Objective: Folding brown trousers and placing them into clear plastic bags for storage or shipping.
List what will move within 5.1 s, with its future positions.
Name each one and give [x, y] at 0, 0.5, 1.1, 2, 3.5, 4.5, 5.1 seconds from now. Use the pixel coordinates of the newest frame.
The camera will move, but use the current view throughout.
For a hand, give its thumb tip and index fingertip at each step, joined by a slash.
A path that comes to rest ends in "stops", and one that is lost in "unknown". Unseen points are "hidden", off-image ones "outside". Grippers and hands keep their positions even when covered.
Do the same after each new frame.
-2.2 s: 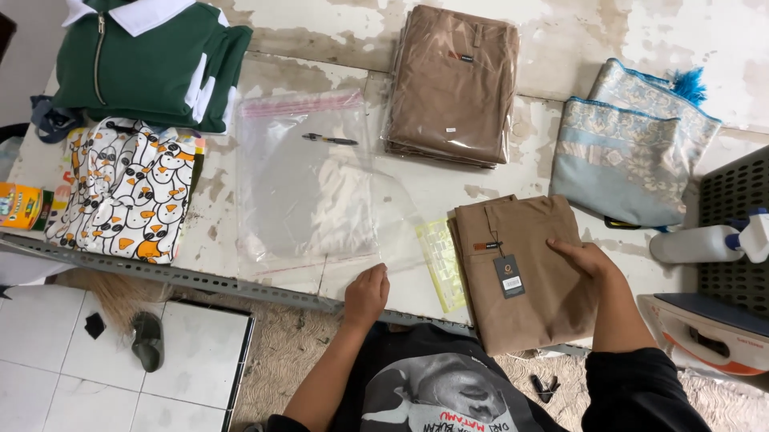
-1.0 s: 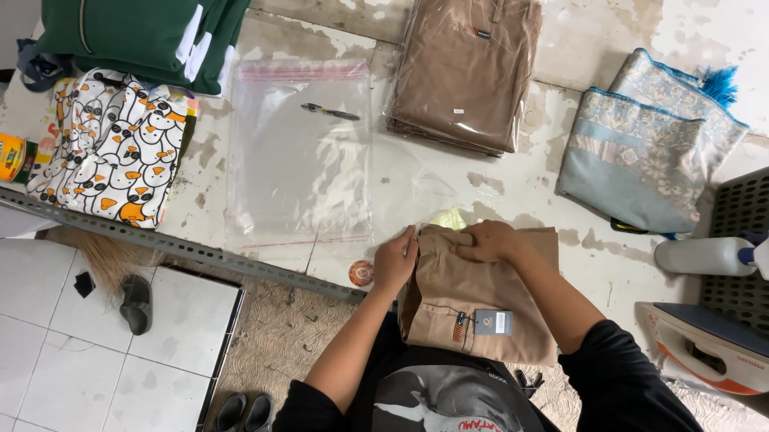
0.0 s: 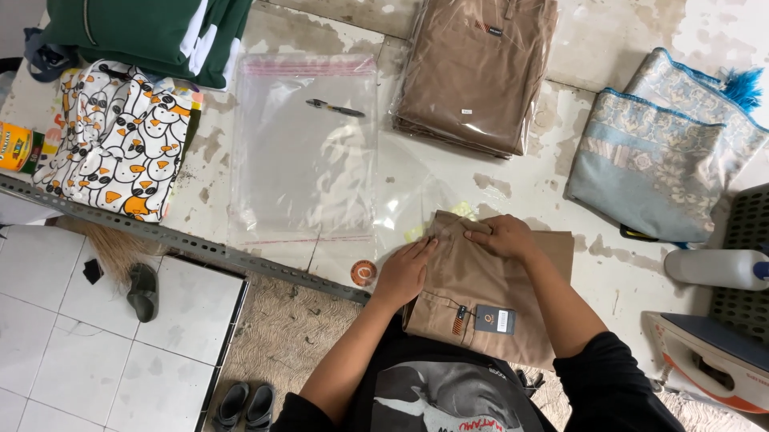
folded brown trousers with hang tag: [490, 288] [499, 285] [495, 286] [478, 276] [465, 265] [463, 257] [460, 257]
clear plastic bag: [417, 210] [414, 212] [415, 228] [405, 217] [399, 216] [399, 209] [403, 209]
left hand: [422, 261]/[438, 239] [407, 301]/[395, 263] [387, 299]/[381, 286] [384, 288]/[371, 282] [379, 287]/[376, 287] [378, 281]/[380, 282] [377, 274]/[373, 279]
right hand: [463, 235]/[481, 240] [466, 247]/[482, 223] [439, 320]/[425, 307] [427, 307]/[406, 285] [394, 287]/[390, 278] [413, 312]/[403, 285] [429, 288]/[431, 266]

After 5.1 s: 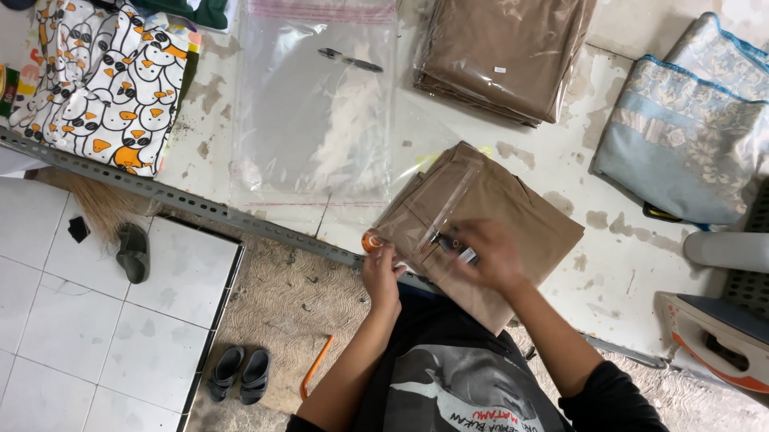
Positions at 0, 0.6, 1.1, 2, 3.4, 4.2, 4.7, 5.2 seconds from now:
folded brown trousers with hang tag: [483, 228] [450, 228] [418, 241] [417, 246] [405, 249] [407, 253] [397, 242] [399, 236]
clear plastic bag: [423, 174] [418, 146] [404, 147] [396, 163] [386, 191] [390, 209] [394, 220] [396, 213]
left hand: [393, 242]/[386, 247] [385, 196]/[374, 199] [362, 196]/[352, 196] [358, 214]/[345, 195] [354, 253]/[344, 237] [345, 256]/[348, 253] [337, 298]/[346, 289] [357, 223]/[359, 223]
right hand: [449, 259]/[452, 236] [513, 208]/[511, 221] [497, 197]/[500, 196] [460, 201]/[456, 183] [461, 220]/[450, 222] [457, 229]/[458, 235] [466, 278]/[452, 289] [445, 213]/[436, 216]

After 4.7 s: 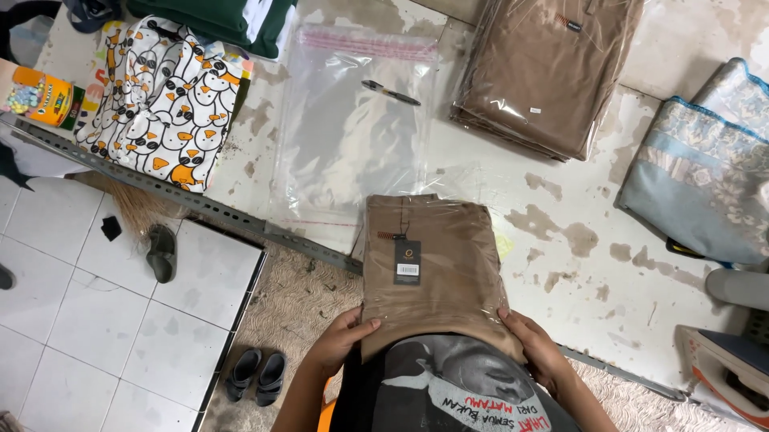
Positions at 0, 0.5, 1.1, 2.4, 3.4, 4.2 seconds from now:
folded brown trousers with hang tag: [435, 271] [435, 264] [437, 260] [460, 234] [444, 210] [450, 219]
clear plastic bag: [433, 250] [433, 243] [437, 251] [460, 234] [443, 215] [450, 223]
left hand: [379, 322]/[386, 313] [399, 252]/[397, 250] [404, 313]/[394, 289] [414, 312]/[386, 255] [375, 287]/[385, 264] [497, 289]/[507, 277]
right hand: [500, 309]/[484, 318] [480, 245]/[470, 245] [488, 301]/[491, 284] [525, 291]/[554, 272] [490, 296]/[504, 263] [507, 299]/[510, 290]

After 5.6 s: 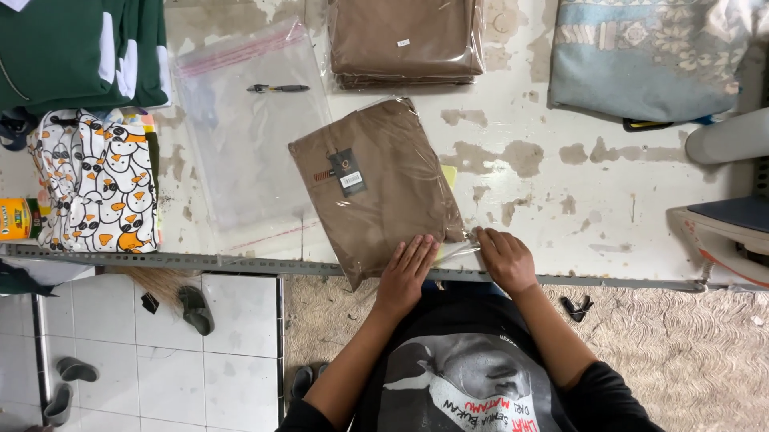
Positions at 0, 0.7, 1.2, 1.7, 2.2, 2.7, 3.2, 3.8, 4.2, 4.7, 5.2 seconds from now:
folded brown trousers with hang tag: [379, 190] [383, 194] [379, 191] [369, 194] [374, 194] [379, 199] [370, 199] [437, 189] [435, 184] [418, 191] [415, 191]
clear plastic bag: [381, 193] [384, 198] [381, 195] [371, 197] [376, 197] [380, 202] [374, 202] [437, 191] [436, 186] [419, 194] [417, 194]
left hand: [422, 266]/[438, 245] [377, 287]/[350, 272] [369, 292]/[349, 275] [382, 240]/[348, 221] [356, 257]/[322, 243] [365, 260]/[339, 257] [358, 284]/[355, 237] [410, 265]/[382, 237] [440, 292]/[420, 271] [420, 285]/[400, 275] [395, 286]/[398, 284]
right hand: [482, 240]/[476, 230] [468, 234]/[470, 213] [475, 243]/[464, 220] [424, 204]/[428, 171] [458, 190]/[462, 168] [432, 243]/[440, 193] [431, 260]/[439, 223] [504, 270]/[507, 257] [418, 288]/[421, 281] [413, 291]/[405, 280] [421, 288]/[416, 276]

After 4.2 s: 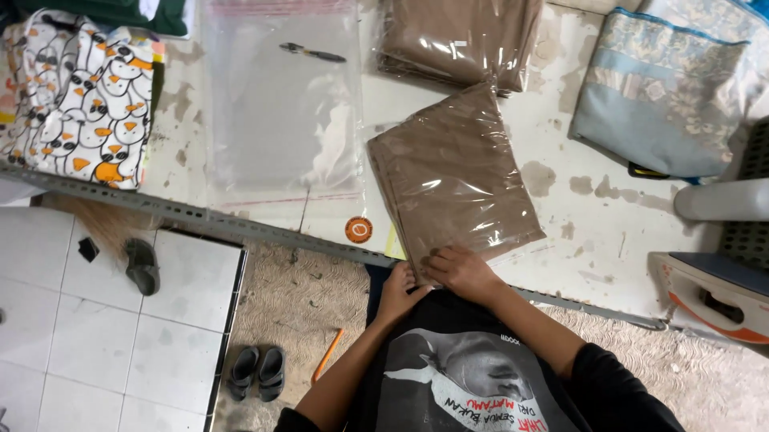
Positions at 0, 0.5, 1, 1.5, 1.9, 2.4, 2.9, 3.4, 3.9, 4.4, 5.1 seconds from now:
folded brown trousers with hang tag: [454, 180] [442, 182] [438, 181] [429, 195] [430, 197] [422, 206] [421, 214] [427, 203] stops
clear plastic bag: [454, 182] [443, 185] [438, 185] [430, 200] [430, 201] [422, 210] [422, 217] [427, 208] [432, 205] [432, 199] [426, 202]
left hand: [433, 286]/[415, 263] [419, 275]/[402, 261] [394, 272]/[396, 270] [379, 283]/[360, 264] [393, 287]/[394, 294] [383, 299]/[393, 290] [398, 304]/[403, 290] [405, 302]/[387, 270] [408, 294]/[386, 271] [386, 278]/[383, 273] [369, 275]/[373, 280]
right hand: [424, 276]/[425, 271] [420, 278]/[412, 265] [423, 277]/[421, 265] [494, 266]/[502, 241] [399, 298]/[401, 275] [398, 306]/[393, 299] [394, 315]/[396, 311] [399, 303]/[400, 295] [502, 277]/[523, 266] [505, 269]/[508, 258] [487, 275]/[490, 269]

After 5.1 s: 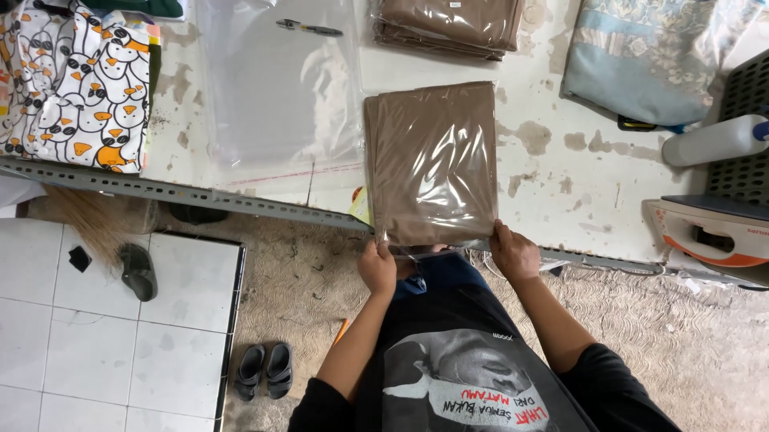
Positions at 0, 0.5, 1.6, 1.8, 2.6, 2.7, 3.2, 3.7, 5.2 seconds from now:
folded brown trousers with hang tag: [431, 163] [433, 165] [426, 167] [430, 167] [431, 167] [430, 168] [433, 164] [434, 167] [514, 143]
clear plastic bag: [431, 168] [433, 170] [427, 171] [430, 171] [431, 173] [430, 172] [433, 167] [434, 171] [514, 143]
left hand: [380, 244]/[384, 249] [392, 249]/[389, 257] [397, 246]/[374, 228] [397, 247]/[378, 231] [385, 244]/[370, 231] [381, 260]/[356, 217] [413, 218]/[398, 187] [376, 219]/[355, 210] [438, 203]/[429, 185]
right hand: [495, 234]/[497, 228] [398, 241]/[393, 220] [414, 245]/[403, 231] [413, 241]/[405, 229] [456, 237]/[454, 202] [482, 215]/[487, 183] [456, 201]/[475, 168] [486, 203]/[500, 162] [550, 189]/[563, 187]

